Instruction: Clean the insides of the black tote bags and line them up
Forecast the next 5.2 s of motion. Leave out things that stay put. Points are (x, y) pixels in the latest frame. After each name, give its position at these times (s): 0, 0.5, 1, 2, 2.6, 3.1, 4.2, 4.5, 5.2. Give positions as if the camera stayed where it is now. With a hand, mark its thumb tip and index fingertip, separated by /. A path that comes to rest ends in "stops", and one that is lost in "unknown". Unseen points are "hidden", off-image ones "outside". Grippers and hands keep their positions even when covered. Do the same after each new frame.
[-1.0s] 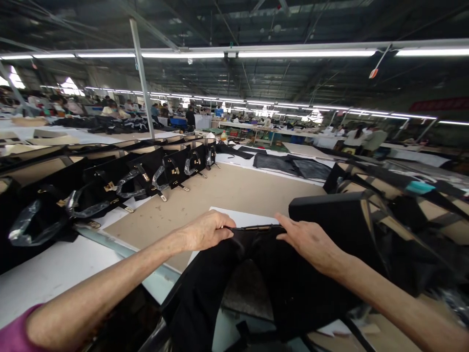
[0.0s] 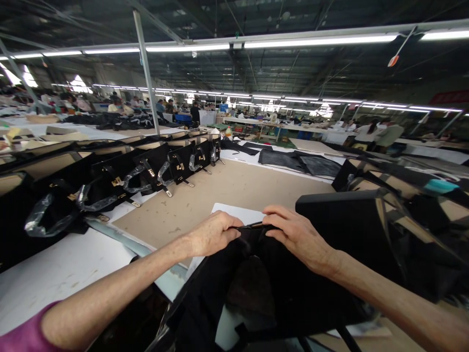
black tote bag with tan panels: (264, 288) (264, 291) (262, 291) (269, 289) (269, 287) (269, 286) (267, 283) (263, 282) (266, 277)
left hand: (239, 234)/(242, 244) (239, 235)/(242, 243) (243, 238)/(238, 246) (254, 229)/(251, 234) (256, 228)/(262, 226) (264, 232)/(273, 229) (266, 229)/(267, 220) (262, 229)/(255, 229) (265, 223)/(257, 231)
right hand: (271, 231)/(263, 229) (268, 232)/(264, 236) (265, 227)/(267, 235) (267, 231)/(269, 225) (277, 231)/(276, 228) (291, 235)/(288, 231) (278, 224)/(278, 226) (274, 222)/(278, 228) (270, 222)/(273, 226)

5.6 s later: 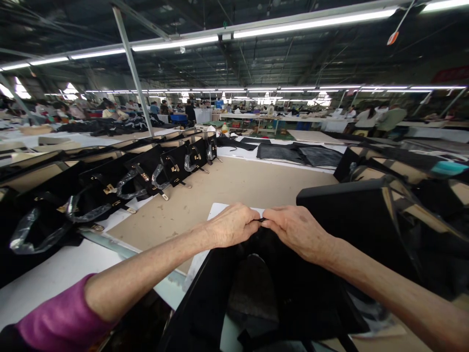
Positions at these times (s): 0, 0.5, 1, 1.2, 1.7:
black tote bag with tan panels: (262, 286) (258, 288) (253, 288) stops
left hand: (260, 223)/(253, 234) (247, 232)/(248, 239) (233, 227)/(225, 240) (234, 227)/(225, 241) (218, 236)/(210, 252)
right hand: (264, 221)/(272, 228) (254, 226)/(260, 232) (248, 222)/(259, 229) (241, 226)/(253, 233) (238, 227)/(247, 234)

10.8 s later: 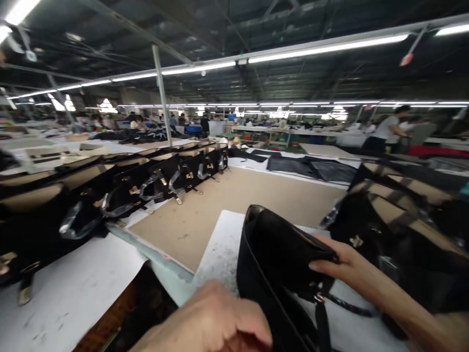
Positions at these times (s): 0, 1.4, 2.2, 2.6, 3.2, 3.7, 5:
left hand: outside (268, 219)/(266, 221) (267, 217)/(260, 216) (267, 216)/(261, 215) (265, 216)/(262, 214) (261, 214)/(260, 212) (259, 208)/(255, 214)
right hand: (314, 267)/(299, 239) (320, 246)/(318, 237) (314, 233)/(309, 228) (311, 229)/(308, 231) (292, 219)/(292, 225) (274, 212)/(278, 221) (273, 211)/(277, 220)

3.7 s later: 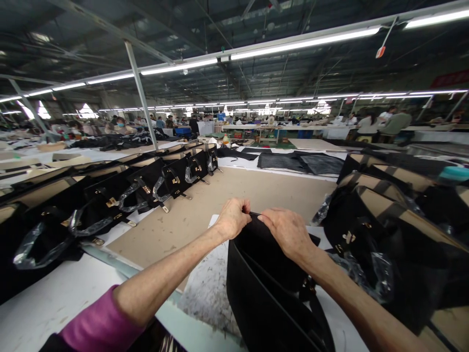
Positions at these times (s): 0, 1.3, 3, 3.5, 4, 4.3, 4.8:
black tote bag with tan panels: (271, 284) (269, 280) (255, 292) (260, 294) (272, 290) (270, 289) (274, 284)
left hand: (248, 220)/(247, 218) (246, 214)/(242, 220) (212, 287)/(222, 261) (209, 264)/(215, 251) (218, 257)/(223, 253) (218, 253)/(220, 254) (223, 258)/(240, 241)
right hand: (262, 217)/(267, 226) (261, 215)/(266, 225) (301, 226)/(305, 234) unknown

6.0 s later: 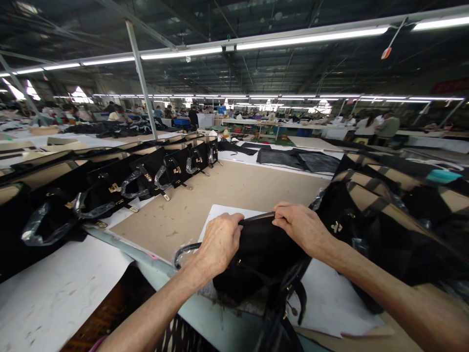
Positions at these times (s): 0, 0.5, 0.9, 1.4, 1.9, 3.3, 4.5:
black tote bag with tan panels: (262, 262) (262, 261) (264, 262) (265, 267) (270, 272) (250, 275) (250, 282)
left hand: (240, 227)/(245, 223) (240, 225)/(246, 225) (241, 227)/(246, 228) (277, 222)/(275, 223) (272, 222)/(268, 227) (266, 217)/(262, 222) (242, 227)/(236, 235)
right hand: (276, 219)/(281, 228) (276, 218)/(283, 225) (277, 217)/(283, 223) (289, 220)/(289, 210) (309, 229)/(301, 228) (274, 216)/(278, 221) (257, 218)/(266, 227)

